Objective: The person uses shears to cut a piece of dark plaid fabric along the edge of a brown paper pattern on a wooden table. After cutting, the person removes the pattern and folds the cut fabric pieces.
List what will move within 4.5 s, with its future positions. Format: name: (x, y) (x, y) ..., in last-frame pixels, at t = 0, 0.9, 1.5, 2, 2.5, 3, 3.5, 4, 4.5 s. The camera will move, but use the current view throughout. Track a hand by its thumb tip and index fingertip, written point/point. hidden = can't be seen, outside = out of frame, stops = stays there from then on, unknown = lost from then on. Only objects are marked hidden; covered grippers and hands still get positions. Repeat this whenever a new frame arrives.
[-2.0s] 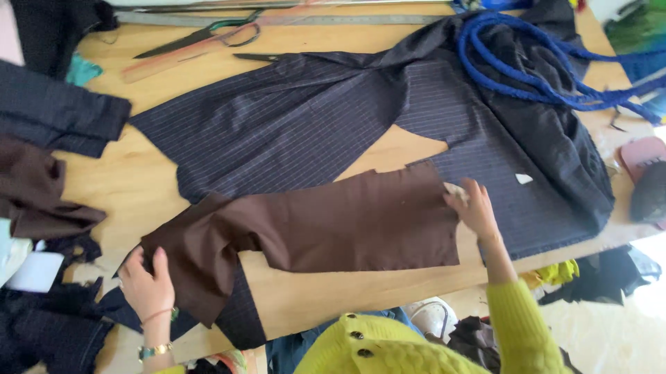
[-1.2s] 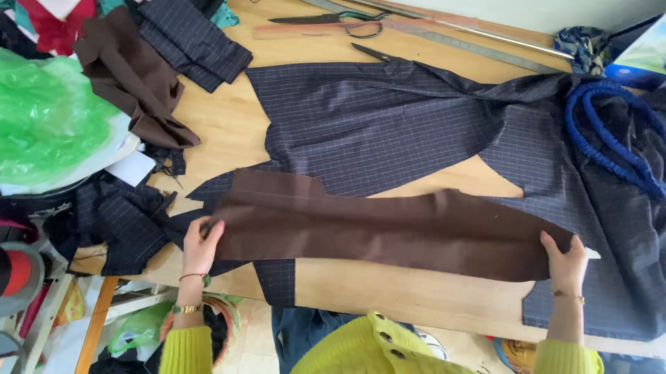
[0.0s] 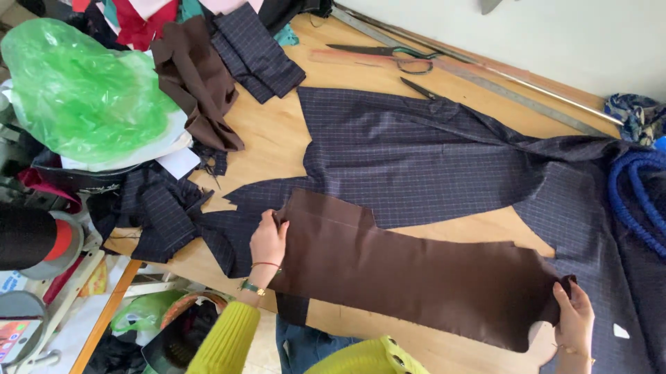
brown fabric pattern piece: (411, 275) (491, 229) (400, 242) (401, 252) stops
large dark plaid fabric remnant: (541, 182) (569, 184) (561, 193) stops
cut plaid sleeve piece with brown backing: (255, 54) (255, 54) (255, 54) (255, 54) (268, 55) (272, 54) (372, 232) (431, 279) (424, 273)
left hand: (286, 222)/(275, 216) (431, 85)/(426, 92) (253, 190)/(246, 188) (264, 161)/(253, 156) (271, 69)/(251, 80) (274, 68)/(259, 75) (343, 248)/(365, 237) (428, 280)/(435, 276) (392, 255)/(394, 246)
right hand: (558, 285)/(566, 279) (613, 265)/(628, 260) (552, 288)/(562, 280) (550, 304)/(581, 299) (527, 263)/(550, 252) (523, 303)/(539, 290) (484, 295)/(497, 283) (420, 297)/(450, 264) (476, 281)/(481, 270)

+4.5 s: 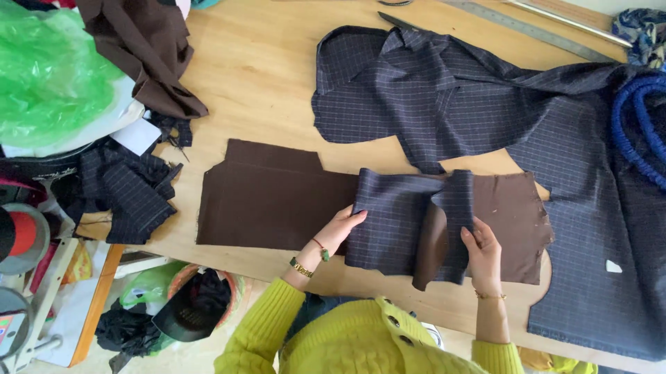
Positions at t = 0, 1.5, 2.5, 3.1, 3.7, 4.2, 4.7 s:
brown fabric pattern piece: (323, 203) (323, 203) (323, 203) (319, 170) (322, 163) (337, 104) (342, 105)
large dark plaid fabric remnant: (552, 125) (552, 125) (580, 118) (612, 159) stops
cut plaid sleeve piece with brown backing: (408, 226) (392, 220) (403, 215) (403, 212) (406, 210) (421, 147) (423, 143)
left hand: (372, 212)/(376, 202) (351, 202)/(348, 190) (307, 191)/(294, 164) (342, 201)/(327, 189) (355, 195)/(345, 197) (373, 128)/(363, 127) (371, 151)/(361, 128)
right hand: (464, 229)/(469, 217) (523, 239)/(535, 237) (463, 101)/(470, 75) (529, 189)/(554, 176) (512, 210)/(524, 193) (540, 155)/(555, 143) (454, 168)/(470, 160)

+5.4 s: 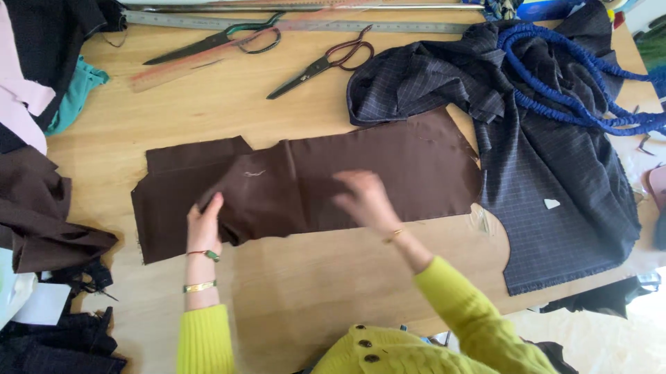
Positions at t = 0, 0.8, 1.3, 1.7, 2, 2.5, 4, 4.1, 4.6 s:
brown fabric pattern piece: (198, 171) (198, 171) (198, 171) (198, 171) (198, 171) (198, 171) (198, 171) (254, 276) (257, 221)
cut plaid sleeve piece with brown backing: (328, 182) (323, 189) (323, 195) (323, 187) (324, 192) (351, 271) (323, 307) (318, 311) (307, 309)
left hand: (226, 192)/(217, 189) (185, 216)/(180, 209) (166, 214)/(165, 229) (182, 217)/(182, 216) (181, 225)/(173, 217) (205, 343)/(207, 323) outside/(348, 361) outside/(355, 370) outside
right hand: (338, 198)/(337, 176) (446, 173)/(457, 164) (455, 174)/(467, 165) (457, 178)/(465, 174) (466, 169)/(472, 168) (485, 227)/(485, 219) (331, 225)/(326, 210) (310, 235)/(306, 219) (253, 187)/(253, 184)

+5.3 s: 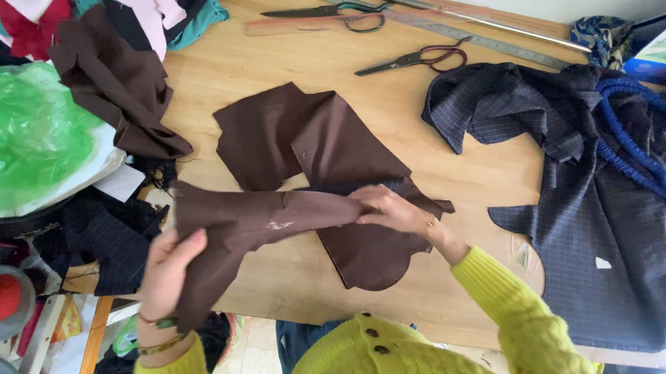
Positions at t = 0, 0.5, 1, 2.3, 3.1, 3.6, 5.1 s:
cut plaid sleeve piece with brown backing: (312, 213) (313, 237) (401, 214) (355, 250) (364, 244) (377, 164) (369, 237)
left hand: (207, 236)/(212, 216) (187, 214)/(198, 200) (270, 196)/(278, 175) (227, 242)/(207, 255) (236, 221)/(234, 216) (232, 169)/(234, 165) (312, 243)/(302, 215)
right hand: (357, 224)/(350, 208) (442, 271)/(443, 254) (549, 263)/(537, 253) (501, 253)/(515, 253) (481, 231)/(477, 227) (511, 174)/(521, 166) (460, 232)/(474, 216)

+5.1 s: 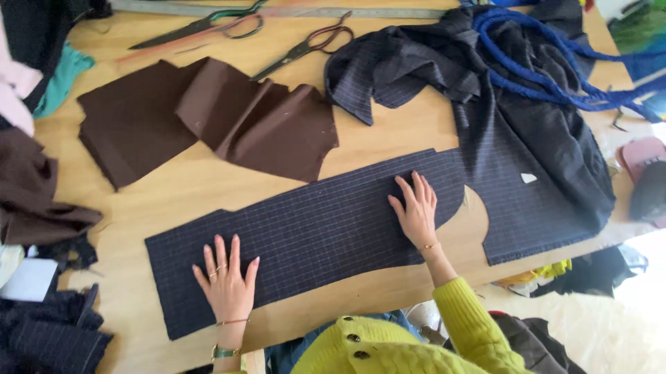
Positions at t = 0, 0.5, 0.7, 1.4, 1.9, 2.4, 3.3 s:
cut plaid sleeve piece with brown backing: (312, 234) (312, 234) (312, 236) (329, 231) (334, 231) (330, 234) (330, 235)
left hand: (257, 263)/(235, 239) (197, 270)/(167, 260) (181, 281)/(148, 277) (230, 271)/(231, 271) (269, 268)/(267, 263) (299, 293)/(290, 284) (222, 265)/(218, 258)
right hand: (393, 198)/(401, 178) (452, 180)/(463, 168) (445, 181)/(460, 168) (445, 184)/(456, 191) (443, 183)/(456, 193) (443, 184)/(453, 192) (445, 190)/(450, 193)

